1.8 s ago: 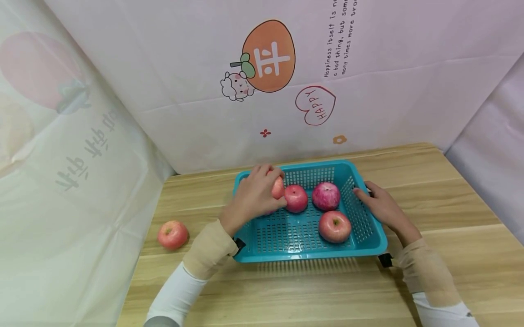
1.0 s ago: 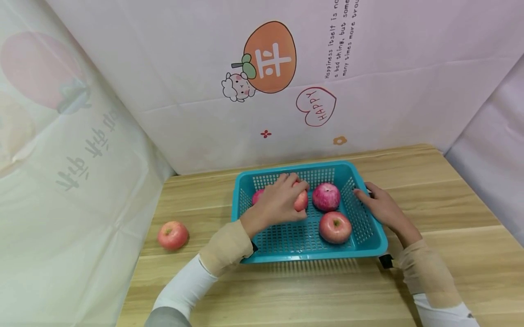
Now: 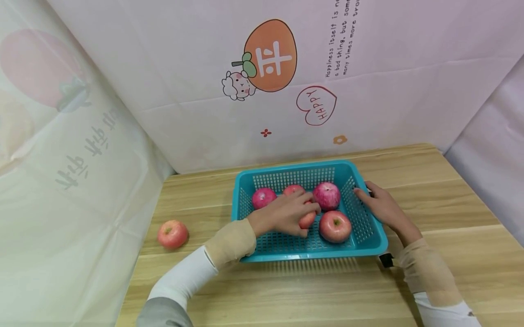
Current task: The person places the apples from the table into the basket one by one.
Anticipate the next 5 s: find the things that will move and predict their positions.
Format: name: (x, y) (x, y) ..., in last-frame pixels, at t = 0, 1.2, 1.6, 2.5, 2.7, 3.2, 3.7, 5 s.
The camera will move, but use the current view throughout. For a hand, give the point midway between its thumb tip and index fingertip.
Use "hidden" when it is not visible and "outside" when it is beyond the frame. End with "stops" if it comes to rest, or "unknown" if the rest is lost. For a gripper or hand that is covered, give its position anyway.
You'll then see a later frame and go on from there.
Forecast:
left hand: (318, 223) (317, 235) (318, 234) (315, 221) (312, 214) (297, 202) (275, 195) (229, 189)

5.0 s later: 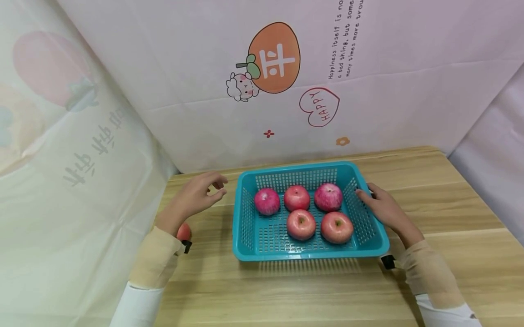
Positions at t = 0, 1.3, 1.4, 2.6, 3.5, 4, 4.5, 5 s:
red apple: (178, 233) (178, 233) (178, 233) (177, 233) (178, 233) (178, 232) (178, 228) (179, 222)
left hand: (232, 188) (200, 204) (198, 205) (196, 225) (193, 230) (193, 229) (195, 225) (197, 219)

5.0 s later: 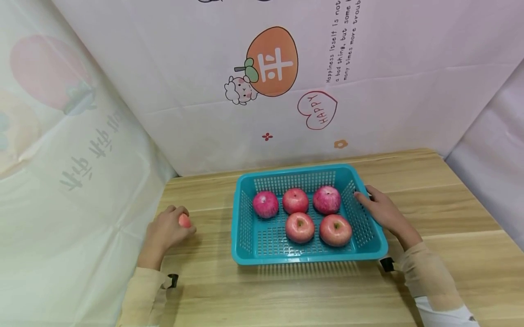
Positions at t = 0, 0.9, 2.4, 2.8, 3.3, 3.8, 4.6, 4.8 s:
red apple: (178, 225) (183, 215) (221, 194) (238, 193) (264, 202) (278, 211) (272, 224) (269, 226)
left hand: (196, 222) (201, 213) (239, 195) (257, 196) (284, 206) (297, 217) (289, 235) (287, 237)

